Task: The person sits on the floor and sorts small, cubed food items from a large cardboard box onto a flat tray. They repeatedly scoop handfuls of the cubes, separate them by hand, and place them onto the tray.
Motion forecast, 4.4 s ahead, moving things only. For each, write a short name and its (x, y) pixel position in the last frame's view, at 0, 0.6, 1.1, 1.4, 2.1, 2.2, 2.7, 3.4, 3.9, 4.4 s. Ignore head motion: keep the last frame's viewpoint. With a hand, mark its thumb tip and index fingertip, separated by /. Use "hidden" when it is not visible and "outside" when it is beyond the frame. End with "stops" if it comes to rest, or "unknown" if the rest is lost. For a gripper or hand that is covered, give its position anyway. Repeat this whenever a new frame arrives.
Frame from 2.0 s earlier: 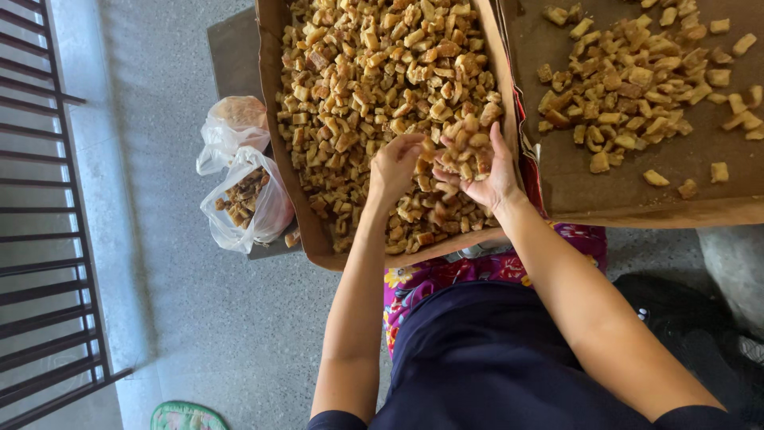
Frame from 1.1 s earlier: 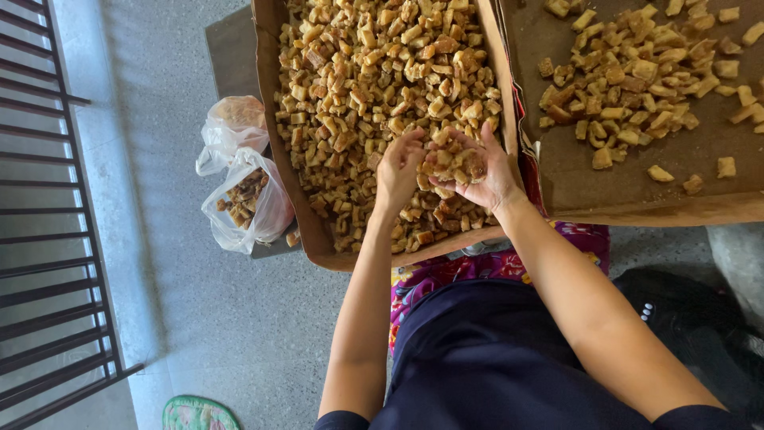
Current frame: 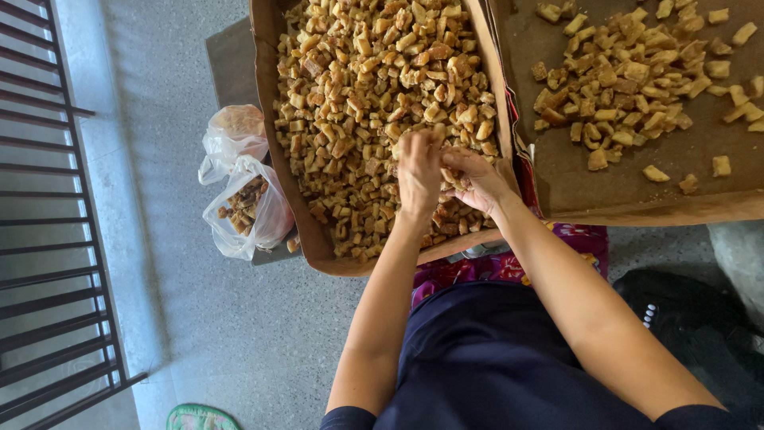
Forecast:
handful of golden food cubes: (451, 174) (453, 152) (462, 160) (462, 151) (461, 157) (465, 156) (627, 73) hidden hidden hidden
left hand: (438, 135)/(434, 129) (471, 176)/(464, 157) (447, 147)/(456, 143) (447, 171)/(448, 163) (410, 148)/(412, 129) (380, 158)/(378, 142) (450, 171)/(413, 122) (444, 201)/(428, 166) (468, 149)/(464, 121) (439, 137)/(448, 118)
right hand: (448, 152)/(443, 160) (489, 127)/(451, 131) (499, 125)/(451, 128) (492, 127)/(452, 126) (487, 126)/(459, 132) (493, 122)/(464, 128) (648, 45)/(682, 35) (477, 140)/(468, 138) (492, 126)/(452, 131) (490, 124)/(453, 131)

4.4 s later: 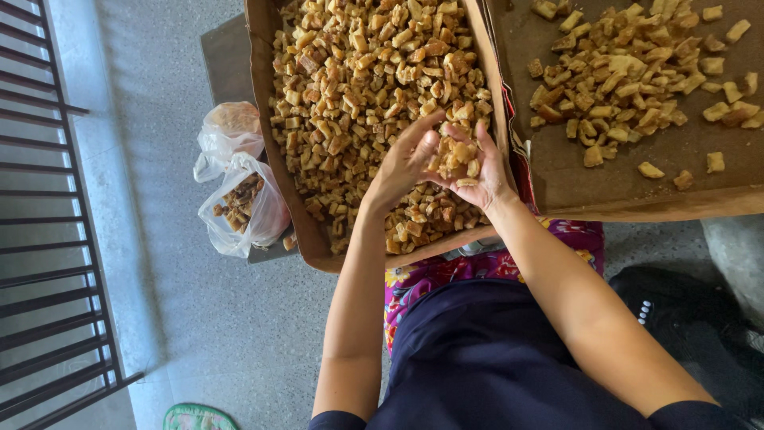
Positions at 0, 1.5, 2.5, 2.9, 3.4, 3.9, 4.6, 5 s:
handful of golden food cubes: (457, 158) (446, 162) (456, 153) (554, 97) hidden hidden hidden hidden
left hand: (433, 134)/(442, 115) (406, 150)/(408, 142) (405, 144)/(404, 130) (454, 231)/(424, 183) (409, 198)/(402, 174) (417, 118)/(435, 124) (421, 145)/(414, 134) (414, 153)/(418, 150)
right hand: (484, 121)/(447, 128) (454, 147)/(447, 144) (481, 126)/(449, 132) (574, 68)/(564, 66) (467, 122)/(460, 123) (484, 126)/(450, 130) (481, 126)/(446, 127) (458, 139)/(437, 141)

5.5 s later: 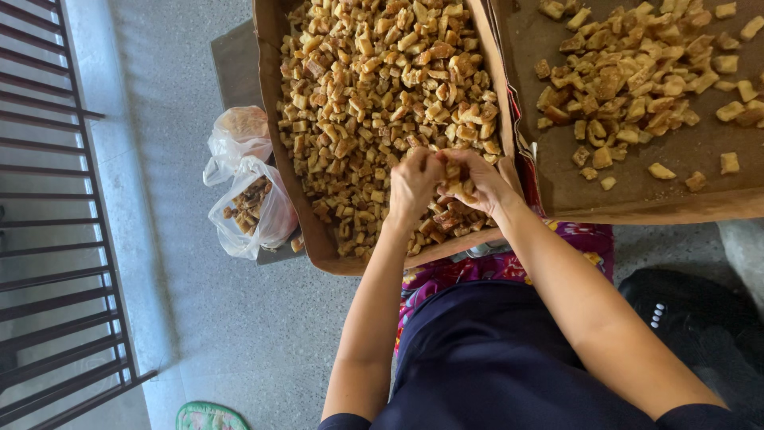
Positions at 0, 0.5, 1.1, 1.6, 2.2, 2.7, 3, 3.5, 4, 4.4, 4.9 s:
handful of golden food cubes: (456, 179) (468, 169) (461, 170) (461, 165) (456, 165) (465, 153) (467, 150) (477, 158) (486, 154) (642, 92) hidden
left hand: (426, 156)/(430, 161) (460, 148)/(469, 133) (447, 152)/(439, 150) (431, 150)/(445, 151) (420, 149)/(436, 147) (484, 183)/(479, 167) (469, 176)/(460, 159) (461, 181)/(465, 162) (409, 162)/(409, 146) (451, 223)/(451, 200) (435, 186)/(421, 173)
right hand: (450, 150)/(441, 161) (481, 132)/(455, 135) (468, 143)/(449, 147) (475, 136)/(450, 146) (474, 137)/(455, 136) (481, 136)/(462, 138) (482, 137)/(467, 138) (490, 132)/(471, 136) (497, 127)/(477, 120) (638, 75)/(674, 35) (432, 174)/(418, 173)

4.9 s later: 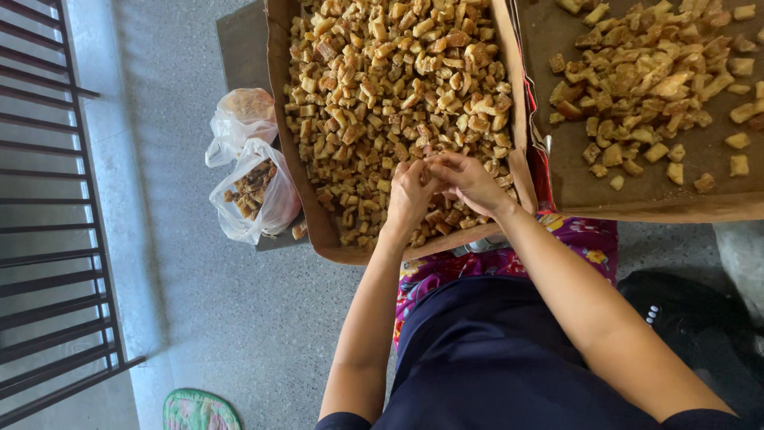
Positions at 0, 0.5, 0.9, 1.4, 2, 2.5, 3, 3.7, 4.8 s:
handful of golden food cubes: hidden (468, 164) (483, 150) (479, 152) (476, 154) (482, 154) (465, 161) (471, 147) (480, 152)
left hand: (443, 176)/(430, 163) (446, 161)/(441, 135) (471, 186)/(452, 137) (434, 178)/(431, 161) (437, 154)/(415, 131) (430, 197)/(417, 176) (440, 130)/(449, 133) (451, 226)/(412, 190) (464, 147)/(469, 129)
right hand: (441, 164)/(427, 163) (476, 136)/(453, 147) (516, 116)/(483, 117) (520, 116)/(480, 114) (512, 116)/(474, 121) (506, 118)/(480, 121) (496, 120)/(451, 126) (498, 117)/(467, 115) (504, 116)/(469, 120)

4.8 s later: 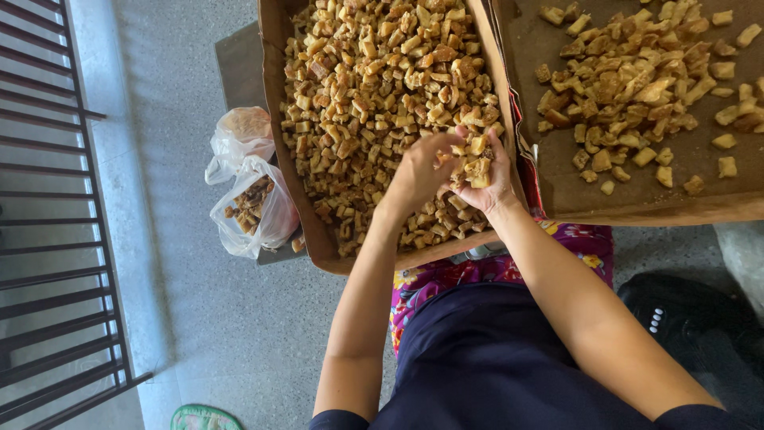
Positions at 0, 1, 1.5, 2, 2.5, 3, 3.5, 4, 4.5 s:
handful of golden food cubes: (473, 162) (467, 162) (498, 140) hidden hidden hidden hidden hidden hidden
left hand: (456, 159)/(460, 141) (438, 153)/(447, 150) (401, 157)/(401, 142) (434, 161)/(437, 142) (414, 165)/(432, 165) (440, 184)/(437, 163) (472, 134)/(476, 105) (449, 149)/(451, 133) (441, 154)/(452, 152)
right hand: (494, 127)/(460, 132) (490, 132)/(459, 133) (540, 99)/(512, 117) (504, 111)/(502, 98) (458, 162)/(446, 156) (468, 150)/(455, 159) (470, 157)/(466, 167) (458, 168)/(450, 177) (474, 143)/(441, 156)

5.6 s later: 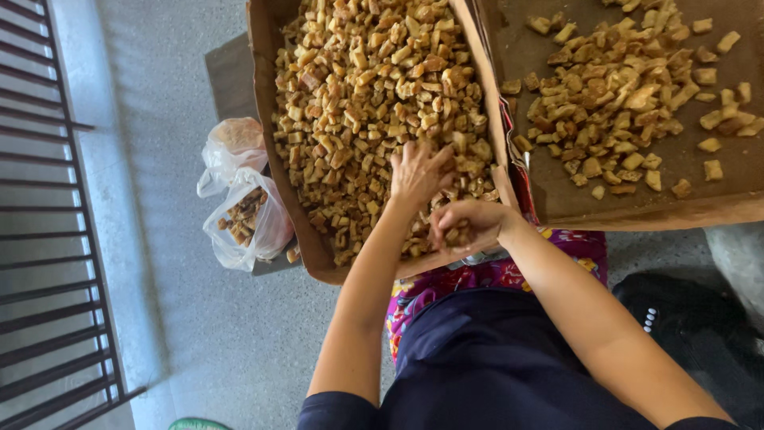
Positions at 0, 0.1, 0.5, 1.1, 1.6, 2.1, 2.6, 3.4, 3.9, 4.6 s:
handful of golden food cubes: (460, 231) (457, 217) (449, 174) (451, 175) (463, 169) (460, 172) (462, 172) (453, 174) (621, 88) hidden
left hand: (455, 179)/(450, 144) (436, 189)/(431, 158) (403, 200)/(398, 186) (418, 159)/(423, 148) (446, 227)/(428, 193) (431, 194)/(420, 157) (437, 152)/(438, 152) (386, 171)/(388, 160) (404, 194)/(396, 181) (463, 211)/(463, 179)
right hand: (442, 224)/(439, 235) (450, 201)/(444, 217) (467, 149)/(444, 148) (484, 143)/(445, 149) (494, 142)/(454, 141) (489, 143)/(451, 141) (498, 138)/(449, 143) (488, 141)/(446, 148) (696, 54)/(639, 73) (459, 150)/(462, 137)

